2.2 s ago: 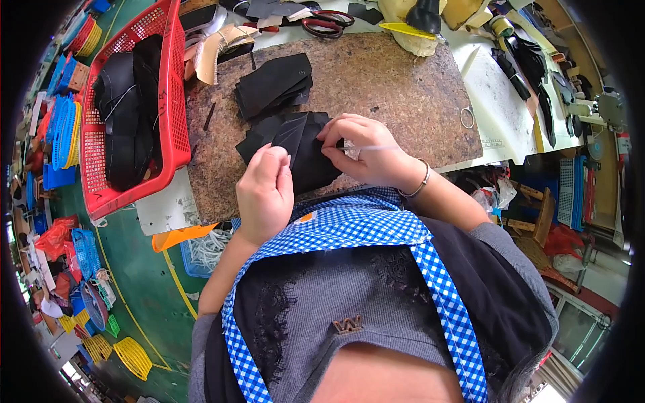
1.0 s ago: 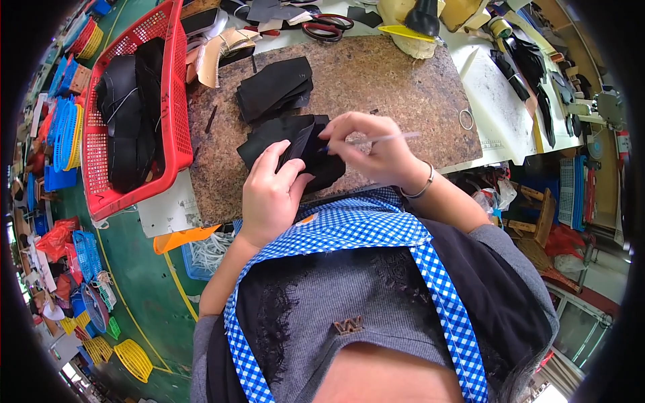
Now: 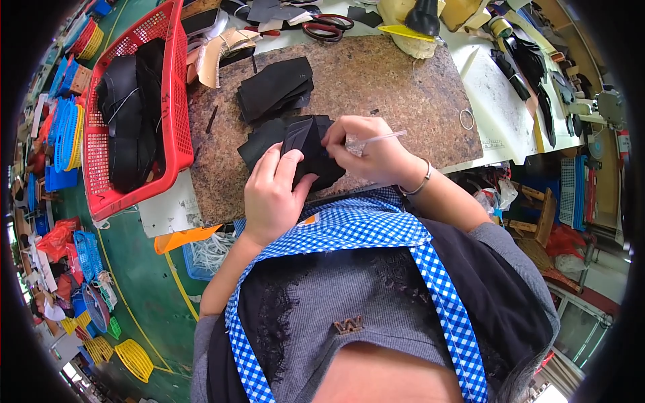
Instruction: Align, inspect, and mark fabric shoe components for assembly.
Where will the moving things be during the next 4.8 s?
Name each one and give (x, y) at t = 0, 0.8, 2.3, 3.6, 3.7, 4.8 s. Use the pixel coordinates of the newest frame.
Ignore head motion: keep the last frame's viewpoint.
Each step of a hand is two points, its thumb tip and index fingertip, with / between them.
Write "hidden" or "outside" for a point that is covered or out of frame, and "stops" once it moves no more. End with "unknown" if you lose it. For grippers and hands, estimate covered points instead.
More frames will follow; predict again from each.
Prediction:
clear pen with blue tip: (369, 140) (365, 157) (377, 154) (388, 143) (387, 146) (409, 131)
bunch of black fabric pieces: (282, 139) (282, 139) (283, 138) (287, 140) (287, 139) (271, 77)
left hand: (310, 177)/(299, 154) (295, 174)/(296, 157) (304, 173)/(298, 156) (316, 180)/(307, 170) (314, 178)/(305, 169) (294, 115)/(279, 101)
right hand: (335, 153)/(338, 147) (334, 159)/(339, 153) (342, 162)/(346, 158) (355, 148)/(356, 148) (352, 151)/(354, 147) (375, 126)/(376, 126)

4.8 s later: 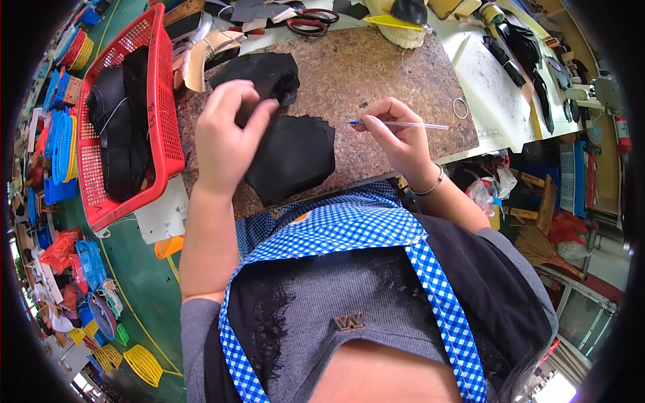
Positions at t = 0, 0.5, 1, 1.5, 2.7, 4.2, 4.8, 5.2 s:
clear pen with blue tip: (399, 124) (349, 155) (369, 136) (354, 154) (366, 127) (364, 144) (357, 149) (359, 147)
bunch of black fabric pieces: (289, 153) (289, 153) (277, 145) stops
left hand: (279, 115)/(263, 102) (300, 181)/(287, 162) (292, 173)/(286, 166) (294, 172)/(288, 161) (294, 167)/(286, 159) (307, 173)/(296, 159) (285, 168)/(289, 151) (303, 169)/(295, 155)
right hand: (363, 120)/(365, 120) (322, 157)/(324, 151) (330, 150)/(331, 144) (325, 158)/(324, 151) (329, 139)/(329, 135) (327, 153)/(330, 148) (327, 151)/(325, 145) (330, 153)/(330, 148)

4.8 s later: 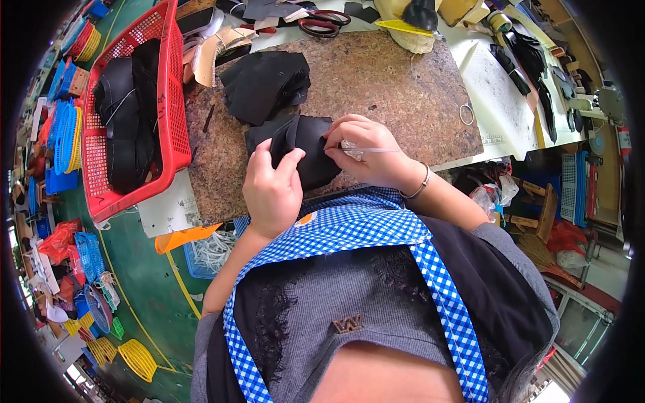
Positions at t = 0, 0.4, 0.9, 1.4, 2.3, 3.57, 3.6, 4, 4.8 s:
clear pen with blue tip: (365, 150) (367, 148) (364, 150) (384, 132) (375, 140) (366, 157) (366, 158) (365, 159) (379, 146)
left hand: (293, 167)/(298, 149) (310, 167)/(303, 154) (291, 163)/(297, 151) (302, 159)/(295, 158) (302, 162)/(297, 159) (305, 170)/(308, 159) (307, 170)/(307, 160) (292, 168)/(294, 161) (310, 168)/(303, 161)
right hand: (335, 151)/(334, 145) (338, 153)/(339, 148) (331, 155)/(335, 148) (347, 143)/(346, 141) (338, 151)/(340, 145) (337, 162)/(338, 157) (337, 163)/(338, 158) (338, 164)/(339, 158) (349, 146)/(349, 146)

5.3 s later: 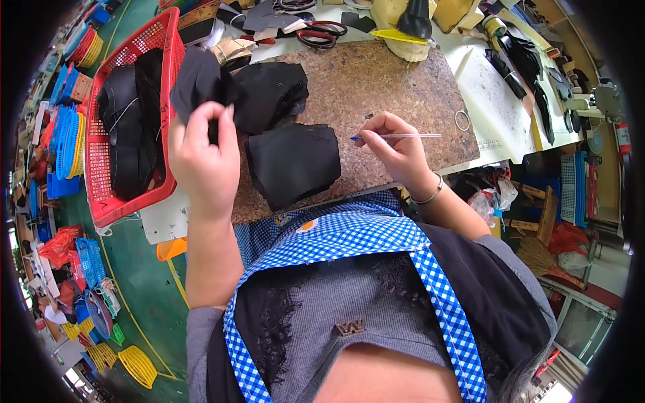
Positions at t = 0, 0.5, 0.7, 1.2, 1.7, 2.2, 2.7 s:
clear pen with blue tip: (396, 136) (383, 143) (343, 165) (355, 156) (347, 174) (352, 175) (353, 168)
bunch of black fabric pieces: (202, 88) (257, 97) stops
stack of black fabric pieces: (293, 162) (293, 162) (292, 160) (286, 164) (275, 162) stops
left hand: (235, 110)/(227, 112) (307, 188)/(286, 155) (302, 200)/(282, 136) (292, 203)/(267, 135) (301, 192)/(288, 175) (299, 185)/(289, 180) (279, 179)/(282, 170)
right hand: (362, 135)/(364, 136) (359, 133)/(359, 132) (325, 143)/(322, 134) (329, 139)/(326, 131) (324, 172)/(323, 165) stops

